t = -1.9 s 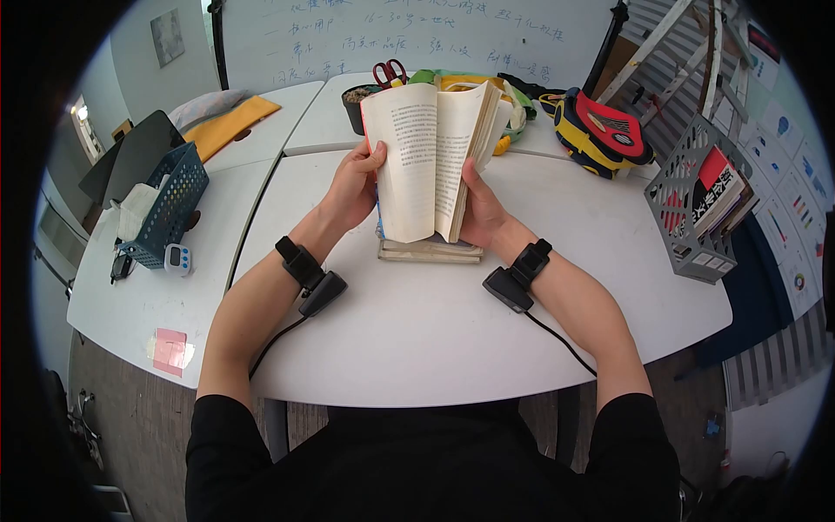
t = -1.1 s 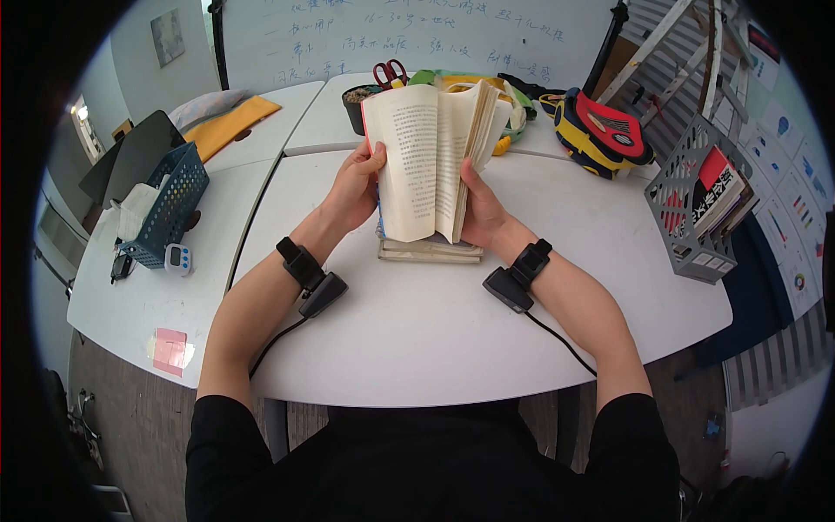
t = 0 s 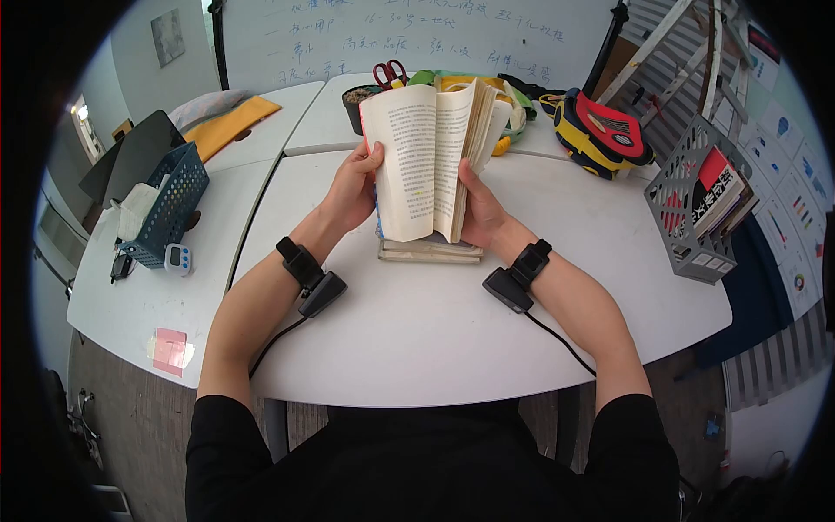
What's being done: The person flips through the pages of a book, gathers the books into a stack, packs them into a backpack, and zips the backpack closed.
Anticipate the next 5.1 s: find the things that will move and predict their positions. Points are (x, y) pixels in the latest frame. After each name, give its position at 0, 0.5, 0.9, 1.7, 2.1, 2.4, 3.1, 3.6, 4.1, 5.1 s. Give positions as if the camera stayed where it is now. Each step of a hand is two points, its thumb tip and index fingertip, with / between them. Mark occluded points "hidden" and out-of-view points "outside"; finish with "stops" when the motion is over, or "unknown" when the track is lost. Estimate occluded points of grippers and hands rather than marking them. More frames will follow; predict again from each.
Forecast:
left hand: (383, 142)/(398, 137) (381, 143)/(396, 135) (381, 142)/(396, 135) (381, 143)/(395, 136) (381, 143)/(397, 139) (381, 143)/(397, 141) (389, 145)/(402, 138) (433, 161)/(434, 151) (401, 150)/(413, 144) (397, 152)/(414, 146)

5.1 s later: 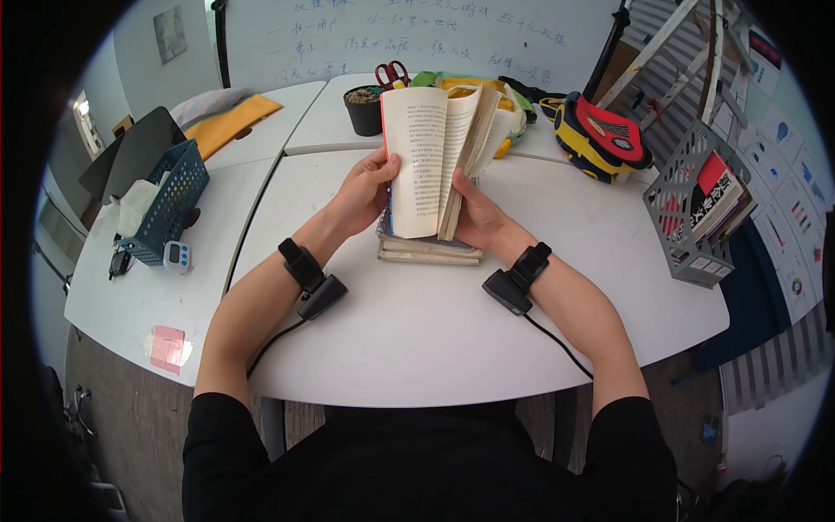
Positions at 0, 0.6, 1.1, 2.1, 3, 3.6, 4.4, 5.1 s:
orange and blue paperback book: (438, 162) (440, 162) (440, 161) (439, 159) (442, 156) (397, 179) (400, 191) (438, 193)
left hand: (399, 153)/(415, 147) (398, 155)/(415, 147) (397, 156)/(413, 143) (390, 149)/(406, 135) (397, 145)/(436, 164) (407, 185)/(415, 166) (391, 193)/(382, 153) (399, 177)/(384, 172)
right hand: (460, 169)/(417, 167) (461, 167)/(417, 167) (464, 167)/(417, 169) (465, 165)/(418, 167) (469, 159)/(420, 167) (468, 150)/(463, 166) (439, 181)/(446, 197) (451, 191)/(460, 207)

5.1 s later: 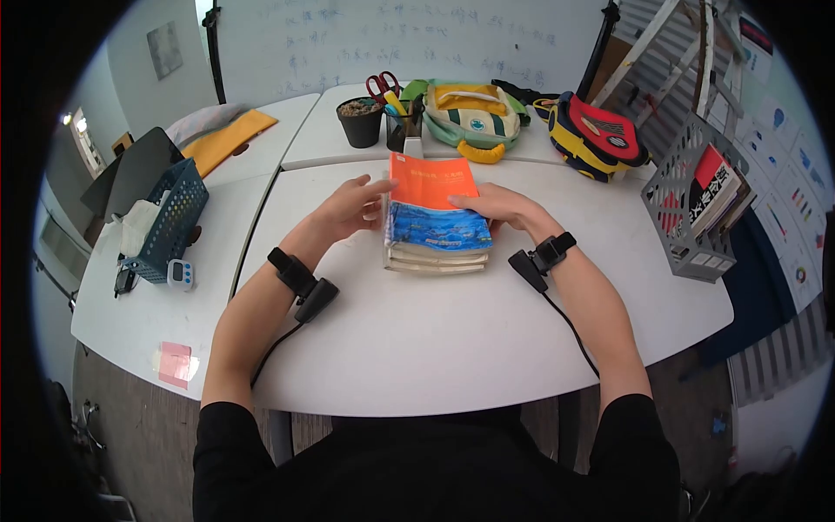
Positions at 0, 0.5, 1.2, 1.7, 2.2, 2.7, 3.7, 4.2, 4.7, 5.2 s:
orange and blue paperback book: (436, 202) (418, 176) (400, 175) (399, 180) (367, 138) (329, 127) (544, 225) (539, 222) (538, 209) hidden
stack of books with a lavender top cover: (436, 257) (423, 108) (414, 105) (460, 165) (437, 109) (394, 106) (512, 261) (526, 264) hidden hidden
red, yellow and navy backpack: (596, 136) (596, 136) (596, 136) (596, 136) (596, 136) (596, 137) (597, 166) (588, 176) (563, 193) (542, 190)
left hand: (396, 188)/(381, 184) (390, 173)/(381, 123) (375, 157)/(376, 130) (387, 164)/(382, 151) (336, 121)/(354, 120) (303, 116)/(325, 114) (557, 193)/(552, 189) (551, 179)/(544, 171) (541, 167)/(549, 155) (474, 141)/(496, 125)
right hand: (448, 200)/(459, 215) (446, 168)/(456, 136) (438, 215)/(438, 148) (433, 208)/(434, 153) (533, 140)/(545, 115) (621, 104)/(620, 100) (560, 137)/(547, 118) (556, 157)/(543, 138) (564, 167)/(552, 152) (548, 216)/(537, 196)

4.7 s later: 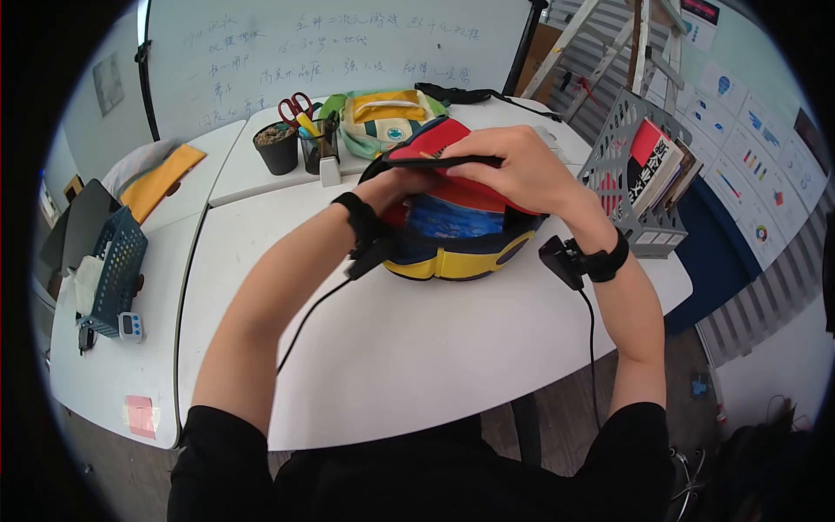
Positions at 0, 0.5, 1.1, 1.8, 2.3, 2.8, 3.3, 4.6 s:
red, yellow and navy backpack: (459, 202) (450, 197) (444, 206) (436, 209) (437, 205) (437, 222) (453, 217) (449, 210)
left hand: (452, 171)/(461, 157) (382, 154)/(403, 134) (361, 152)/(359, 150) (363, 163)/(364, 155) (349, 190)/(348, 182) (349, 188)/(357, 204) (393, 208)/(379, 231) (393, 223)/(387, 204)
right hand: (459, 173)/(446, 158) (456, 225)/(444, 205) (423, 250)/(414, 216) (407, 152)/(403, 148) (412, 126)/(413, 124) (398, 209)/(380, 199) (392, 274)/(403, 267) (521, 185)/(535, 190)

